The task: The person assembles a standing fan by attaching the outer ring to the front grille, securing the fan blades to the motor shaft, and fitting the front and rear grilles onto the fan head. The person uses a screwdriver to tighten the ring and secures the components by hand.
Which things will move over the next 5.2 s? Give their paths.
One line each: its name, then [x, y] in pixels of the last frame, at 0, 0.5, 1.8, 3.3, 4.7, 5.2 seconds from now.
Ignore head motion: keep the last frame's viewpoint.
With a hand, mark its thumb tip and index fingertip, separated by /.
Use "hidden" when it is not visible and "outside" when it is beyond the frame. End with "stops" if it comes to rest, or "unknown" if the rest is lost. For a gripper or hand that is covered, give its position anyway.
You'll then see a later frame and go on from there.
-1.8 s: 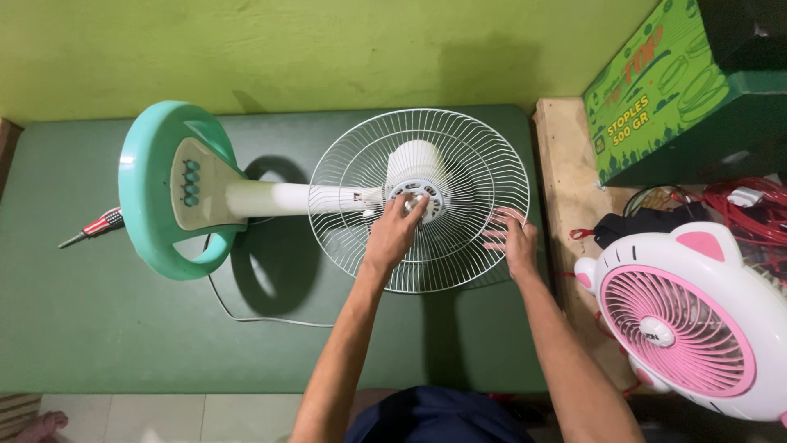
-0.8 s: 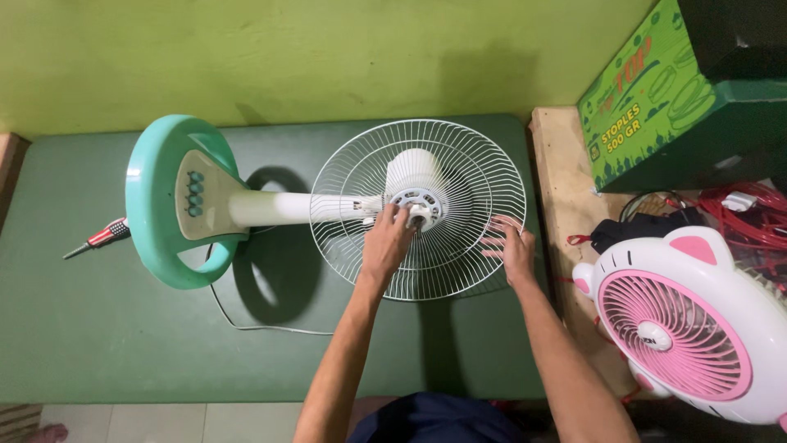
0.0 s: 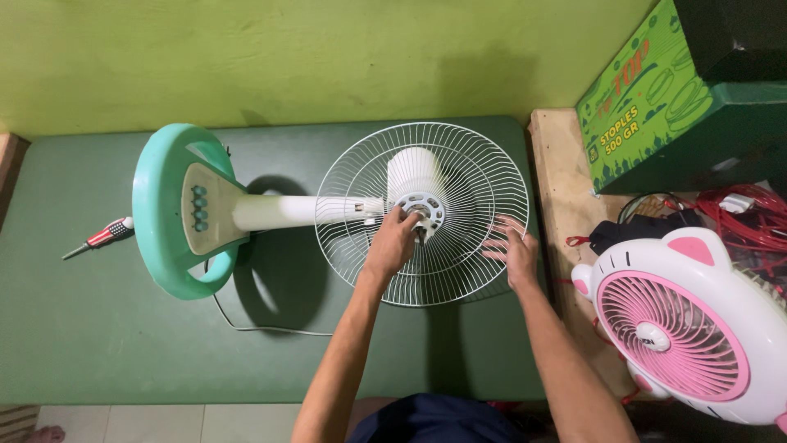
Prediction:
white wire rear grille: [422, 213] [422, 212] [404, 212] hidden hidden hidden
white plastic lock nut: [417, 219] [421, 228] [319, 251] outside outside outside
left hand: [413, 235]/[422, 215] [427, 248]/[434, 222] [324, 269]/[301, 232] outside outside outside
right hand: [510, 226]/[499, 217] [510, 228]/[501, 218] [346, 235]/[344, 222] outside outside outside

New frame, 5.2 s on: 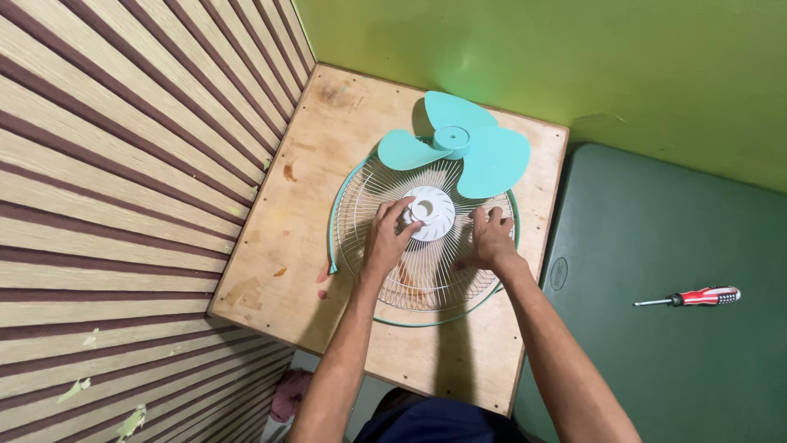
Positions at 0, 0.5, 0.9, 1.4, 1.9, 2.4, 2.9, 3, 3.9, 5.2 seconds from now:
white plastic lock nut: [421, 210] [418, 205] [419, 203] [417, 206] [418, 207] [420, 205] [421, 207] [421, 207] [428, 207] [645, 383]
left hand: [419, 227]/[412, 199] [421, 225]/[407, 200] [423, 225]/[409, 202] [419, 226]/[407, 201] [420, 227]/[408, 203] [422, 225]/[409, 200] [423, 229]/[411, 204] [423, 229]/[410, 204] [421, 219]/[412, 201] outside
right hand: [454, 272]/[476, 215] [454, 271]/[474, 214] [453, 272]/[473, 215] [452, 270]/[472, 214] [452, 272]/[472, 214] [452, 272]/[473, 214] [452, 272]/[474, 212] [452, 272]/[474, 213] [451, 263]/[474, 212] outside

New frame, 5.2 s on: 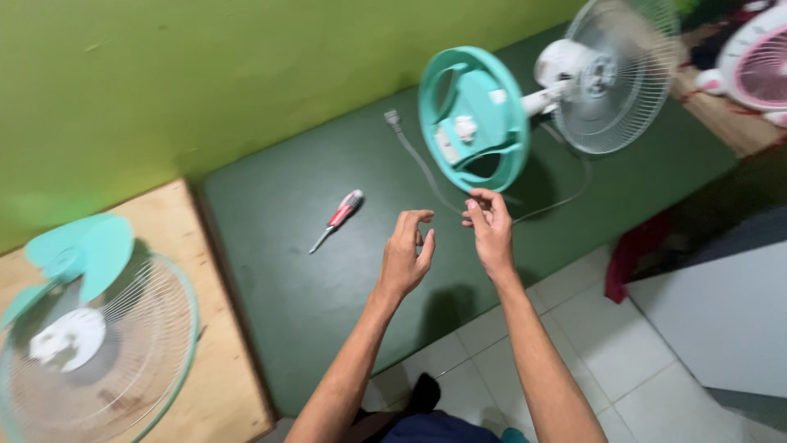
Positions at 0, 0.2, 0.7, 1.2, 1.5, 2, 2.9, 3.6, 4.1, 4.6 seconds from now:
white wire rear grille: [609, 74] [609, 74] [609, 74] [609, 74] [609, 74] [609, 74] [590, 89] [595, 98] [598, 108] [600, 113]
left hand: [431, 233]/[429, 213] [492, 226]/[497, 205] [588, 197]/[614, 181] [621, 127]/[641, 103] [651, 106]/[641, 102] [613, 99]/[608, 92] [609, 97]/[604, 101] [622, 93]/[607, 98] [619, 99]/[612, 101] [624, 104]/[610, 99]
right hand: [471, 204]/[471, 195] [540, 210]/[538, 202] [665, 196]/[660, 191] [690, 134]/[684, 132] [675, 97]/[669, 98] [666, 66]/[667, 61] [661, 65]/[650, 60] [661, 73]/[647, 74] [666, 79]/[651, 79] [669, 91]/[654, 90]

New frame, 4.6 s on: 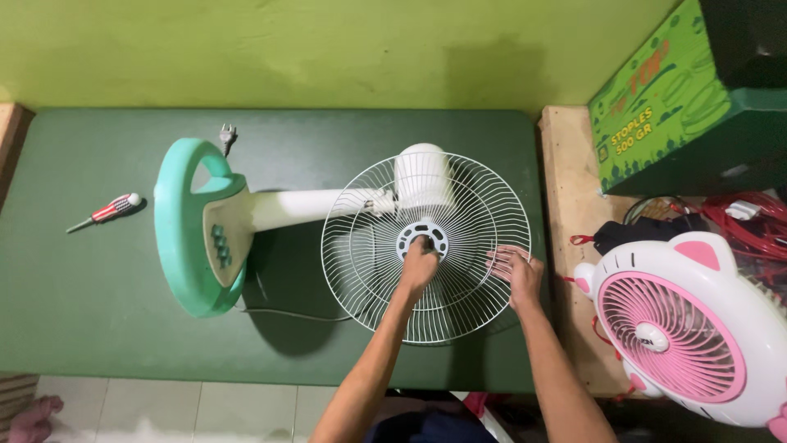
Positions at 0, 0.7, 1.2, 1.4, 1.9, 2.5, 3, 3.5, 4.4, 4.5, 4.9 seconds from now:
white wire rear grille: [423, 245] [356, 205] [10, 359] outside outside outside outside outside outside outside outside
left hand: [434, 252]/[435, 236] [164, 285]/[104, 249] outside outside outside outside outside outside outside outside outside
right hand: [512, 259]/[499, 248] [448, 229]/[435, 215] [177, 275]/[173, 266] [82, 298]/[88, 284] outside outside outside outside outside outside outside

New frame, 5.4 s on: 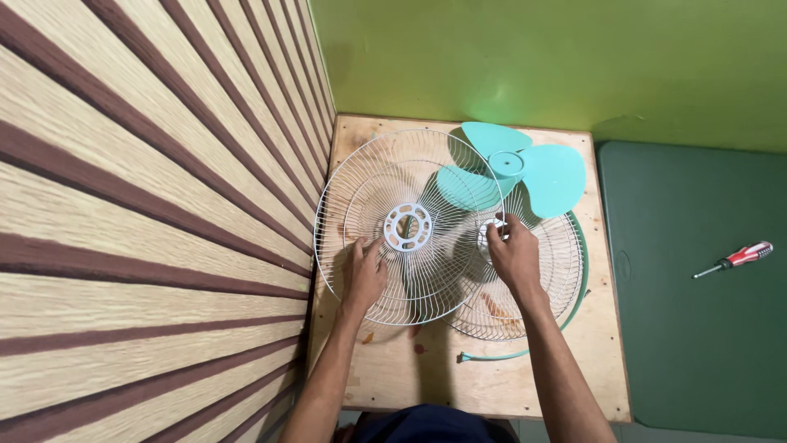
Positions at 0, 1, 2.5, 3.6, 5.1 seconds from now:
left hand: [385, 262]/[380, 239] [400, 244]/[396, 222] outside outside outside
right hand: [491, 223]/[499, 215] [528, 240]/[531, 228] outside outside outside

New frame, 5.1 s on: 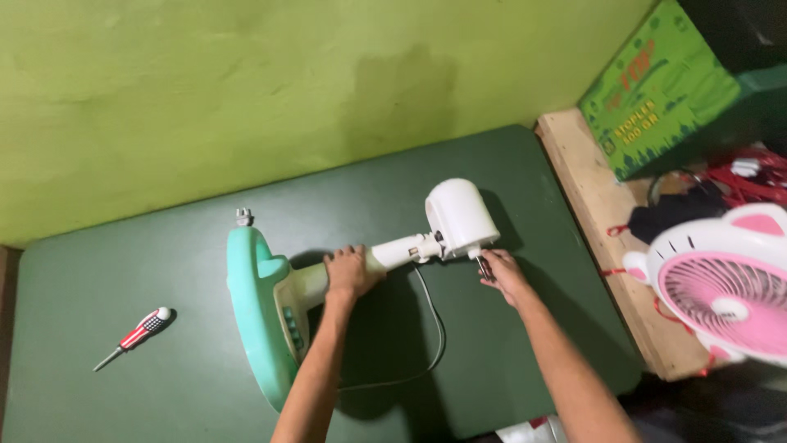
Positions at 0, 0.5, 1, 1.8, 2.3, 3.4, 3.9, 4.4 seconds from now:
white fan body with teal base: [344, 271] [346, 274] [345, 276] [372, 157] [395, 164] [394, 174] stops
left hand: [380, 277]/[361, 247] [368, 281]/[358, 251] [362, 279]/[362, 252] [398, 156]/[369, 121] [413, 155]/[398, 136] [333, 233]/[326, 215] [112, 433]/[117, 420] outside
right hand: [483, 252]/[482, 255] [465, 255]/[467, 257] [462, 261]/[474, 265] [490, 106]/[508, 116] [418, 131]/[436, 140] [411, 160]/[395, 169] [183, 346]/[175, 354] outside

